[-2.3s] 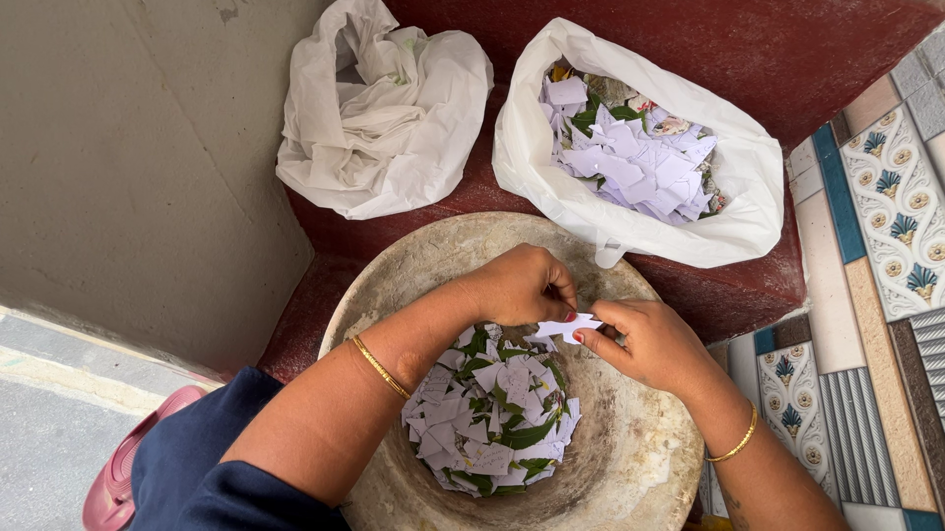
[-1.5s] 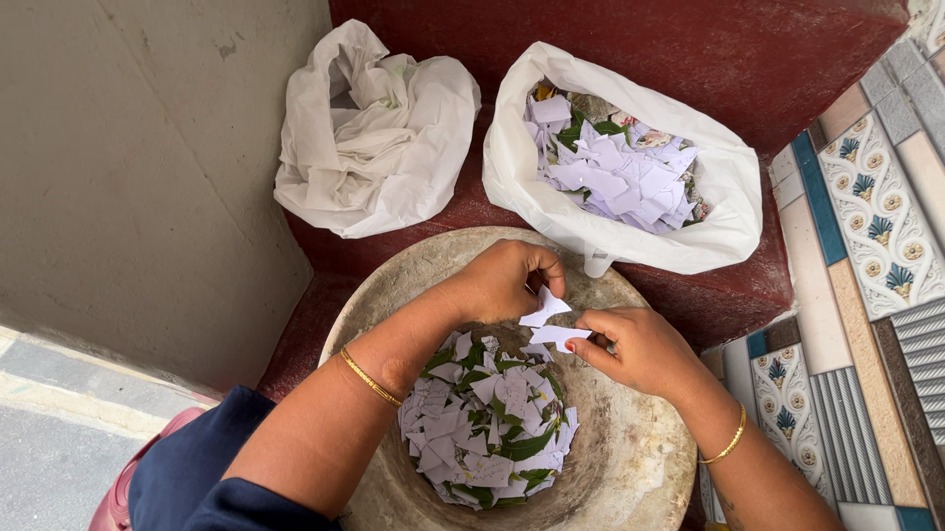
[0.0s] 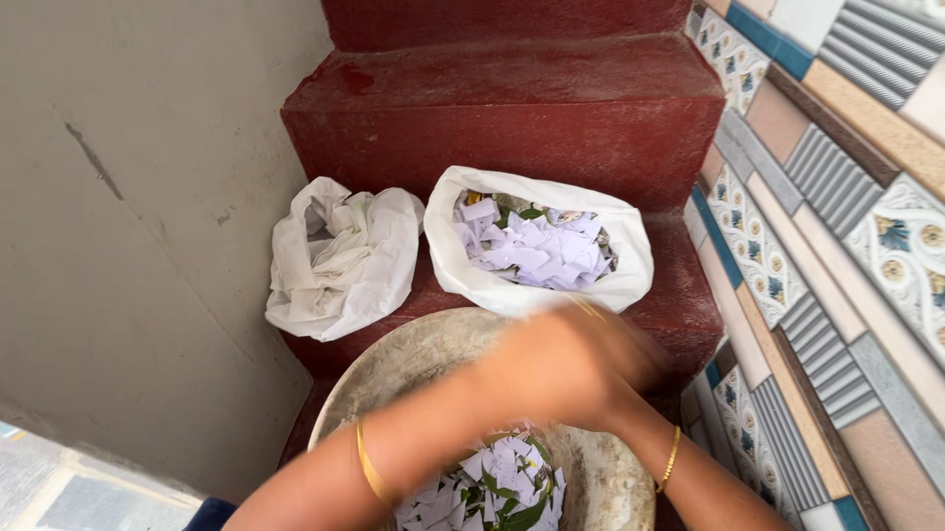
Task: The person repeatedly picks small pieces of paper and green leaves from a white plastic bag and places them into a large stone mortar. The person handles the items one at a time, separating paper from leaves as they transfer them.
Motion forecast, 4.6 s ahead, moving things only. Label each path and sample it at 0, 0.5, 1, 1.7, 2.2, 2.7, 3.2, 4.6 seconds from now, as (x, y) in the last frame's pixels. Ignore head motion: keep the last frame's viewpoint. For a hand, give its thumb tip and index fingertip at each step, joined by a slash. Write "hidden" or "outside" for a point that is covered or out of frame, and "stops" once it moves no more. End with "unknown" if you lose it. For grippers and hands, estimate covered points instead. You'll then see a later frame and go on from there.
white paper scraps: hidden (519, 390) (516, 394) (514, 390) (504, 377) (474, 339) (485, 346) (514, 378)
left hand: (608, 378)/(627, 362) outside unknown
right hand: (529, 398)/(541, 388) (531, 397)/(546, 388) (531, 399)/(542, 389) (527, 399)/(538, 394) (519, 395)/(531, 397) (541, 365)/(535, 366) (544, 368)/(536, 361) (534, 370)/(532, 365)

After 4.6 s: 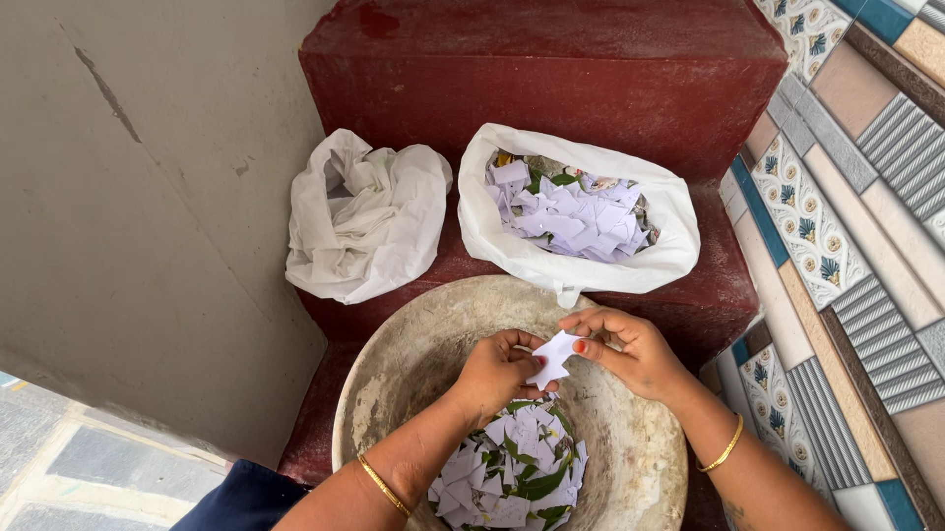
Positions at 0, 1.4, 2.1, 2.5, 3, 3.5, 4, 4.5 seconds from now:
white paper scraps: (552, 358) (586, 180) hidden hidden hidden hidden hidden hidden
handful of paper scraps and leaves: hidden hidden hidden hidden (548, 392) (493, 366) (488, 365) (496, 366)
narrow green leaf: hidden hidden hidden hidden hidden hidden (543, 306) (574, 225)
square paper piece: hidden hidden hidden hidden (556, 371) (492, 335) (483, 332) (493, 335)
left hand: (540, 361)/(544, 352) (577, 189)/(569, 173) (499, 464)/(504, 420) (511, 457)/(521, 426) (531, 416)/(533, 392) (493, 385)/(493, 374) stops
right hand: (576, 351)/(572, 345) (591, 328)/(579, 323) (581, 333)/(572, 328) (575, 329)/(567, 323) (570, 340)/(563, 333) (544, 354)/(526, 302) (582, 303)/(573, 295) (531, 311)/(520, 292)

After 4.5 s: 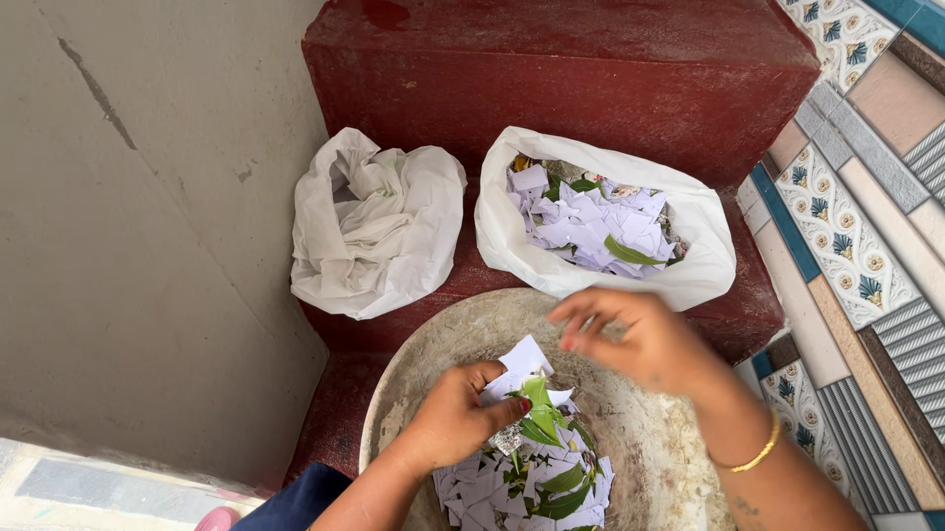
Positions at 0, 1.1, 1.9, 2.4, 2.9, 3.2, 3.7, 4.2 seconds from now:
handful of paper scraps and leaves: (527, 391) (521, 396) (490, 376) (485, 374) (493, 381) (499, 390) (497, 391) (505, 392)
square paper piece: (524, 358) (626, 228) hidden hidden hidden hidden hidden hidden
light green leaf piece: (536, 394) (533, 391) (601, 291) (685, 230) (622, 255) stops
crumpled silver foil: (506, 438) (503, 434) (492, 415) (485, 410) (495, 420) (498, 430) (502, 429) (506, 432)
left hand: (526, 411)/(524, 396) (522, 403)/(521, 390) (504, 387)/(507, 382) (497, 380)/(502, 375) (506, 390)/(506, 381) (513, 398)/(510, 388) (515, 399)/(511, 391) (519, 404)/(514, 399)
right hand: (570, 336)/(558, 315) (636, 264)/(634, 242) (619, 303)/(613, 299) (693, 246)/(697, 230) (666, 252)/(673, 234) (571, 350)/(558, 329) (596, 316)/(591, 309) (538, 370)/(524, 343)

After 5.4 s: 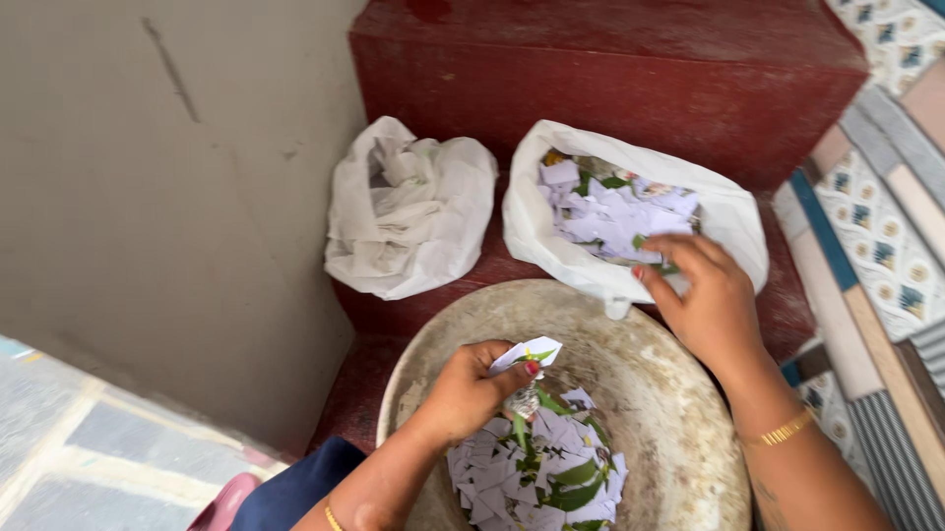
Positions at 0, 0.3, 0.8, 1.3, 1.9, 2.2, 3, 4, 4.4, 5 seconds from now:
handful of paper scraps and leaves: (526, 369) (518, 361) (515, 354) (511, 353) (503, 340) (504, 341) (505, 344) (499, 325) (505, 329) (521, 346)
crumpled silver foil: (523, 403) (520, 389) (520, 385) (516, 385) (518, 369) (535, 344) (593, 258) hidden hidden hidden
oval green leaf: (551, 403) (540, 381) (551, 377) (565, 371) (623, 249) stops
small green leaf: hidden hidden hidden hidden hidden (510, 382) (537, 363) (651, 220) hidden hidden
slim light green leaf: hidden hidden hidden hidden (520, 323) (524, 328) (544, 327) (549, 313) (548, 335) (664, 221)
left hand: (534, 369)/(539, 371) (524, 356)/(531, 357) (522, 352)/(529, 354) (522, 354)/(530, 350) (498, 333)/(515, 336) (499, 337)/(516, 337) (508, 343)/(527, 337) (507, 330)/(519, 322) (511, 334)/(524, 331) (527, 357)/(535, 362)
right hand: (639, 275)/(641, 260) (546, 395)/(552, 384) (571, 371)/(571, 363) (593, 375)/(592, 370) (539, 368)/(533, 337) (523, 384)/(516, 362) (611, 258)/(600, 257) (607, 256)/(613, 239) (551, 322)/(543, 310) (558, 343)/(546, 312)

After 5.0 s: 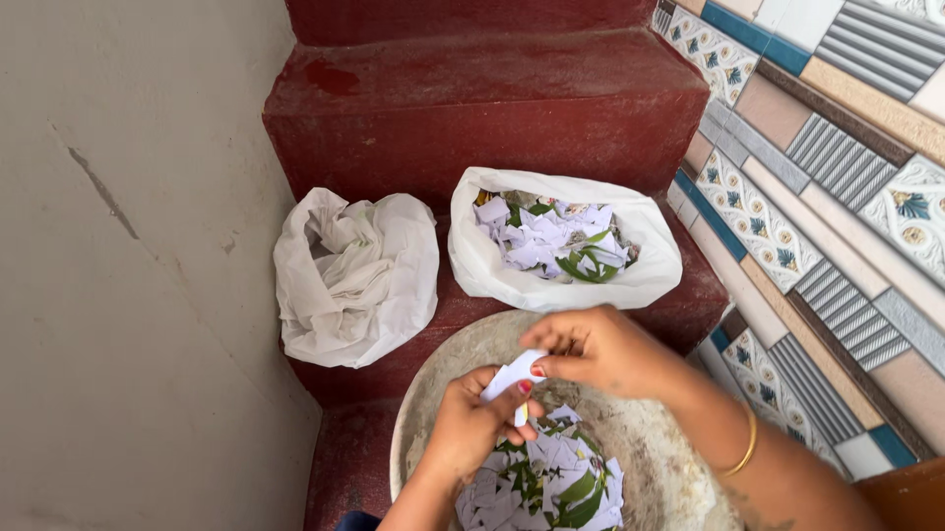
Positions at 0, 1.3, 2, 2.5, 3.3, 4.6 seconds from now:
handful of paper scraps and leaves: (515, 378) (516, 394) (529, 404) (531, 407) (515, 425) (515, 425)
white paper scrap: hidden (520, 385) (541, 375) (617, 252) (625, 258) hidden
squarish white paper scrap: hidden hidden (542, 398) (540, 400) (549, 341) hidden
left hand: (523, 386)/(530, 390) (527, 396)/(528, 384) (525, 402)/(531, 402) (529, 394)/(531, 410) (523, 388)/(530, 401) (513, 390)/(518, 388)
right hand: (548, 367)/(529, 341) (541, 391)/(524, 374) (551, 369)/(549, 363) (624, 254)/(627, 244) (558, 343)/(552, 335) (539, 385)/(528, 373)

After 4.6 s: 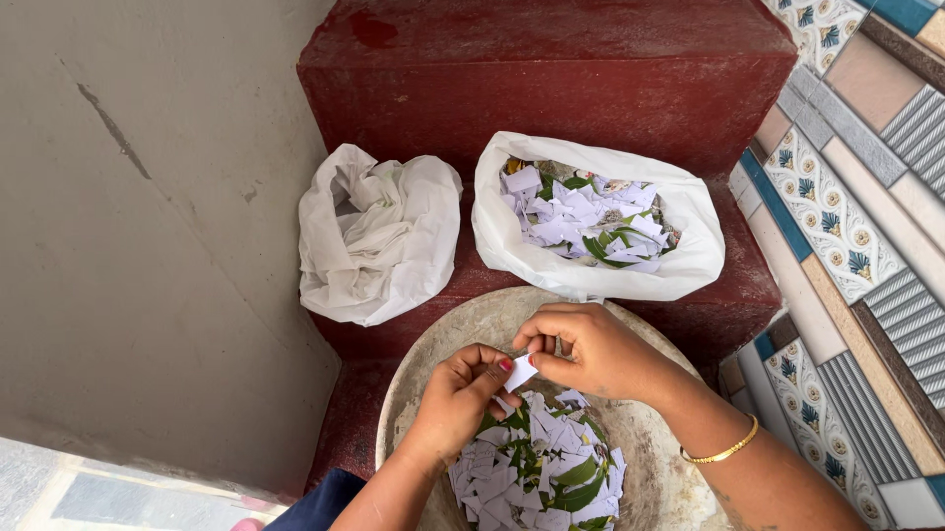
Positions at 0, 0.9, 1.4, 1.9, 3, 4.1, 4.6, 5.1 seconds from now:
small folded paper scrap: (520, 372) (507, 375) (603, 285) hidden hidden hidden hidden hidden
long green leaf: hidden hidden hidden hidden hidden (533, 368) (544, 380) (633, 214)
left hand: (507, 367)/(514, 364) (496, 363)/(507, 350) (500, 365)/(490, 321) (505, 353)/(507, 335) (515, 365)/(519, 343) (528, 412)/(527, 397) (529, 422)/(531, 404) (532, 425)/(532, 407)
right hand: (531, 365)/(521, 351) (521, 385)/(511, 376) (582, 276)/(581, 274) (574, 272)/(574, 254) (485, 473)/(480, 448) (558, 406)/(550, 375) (564, 392)/(551, 382) (645, 233)/(645, 219)

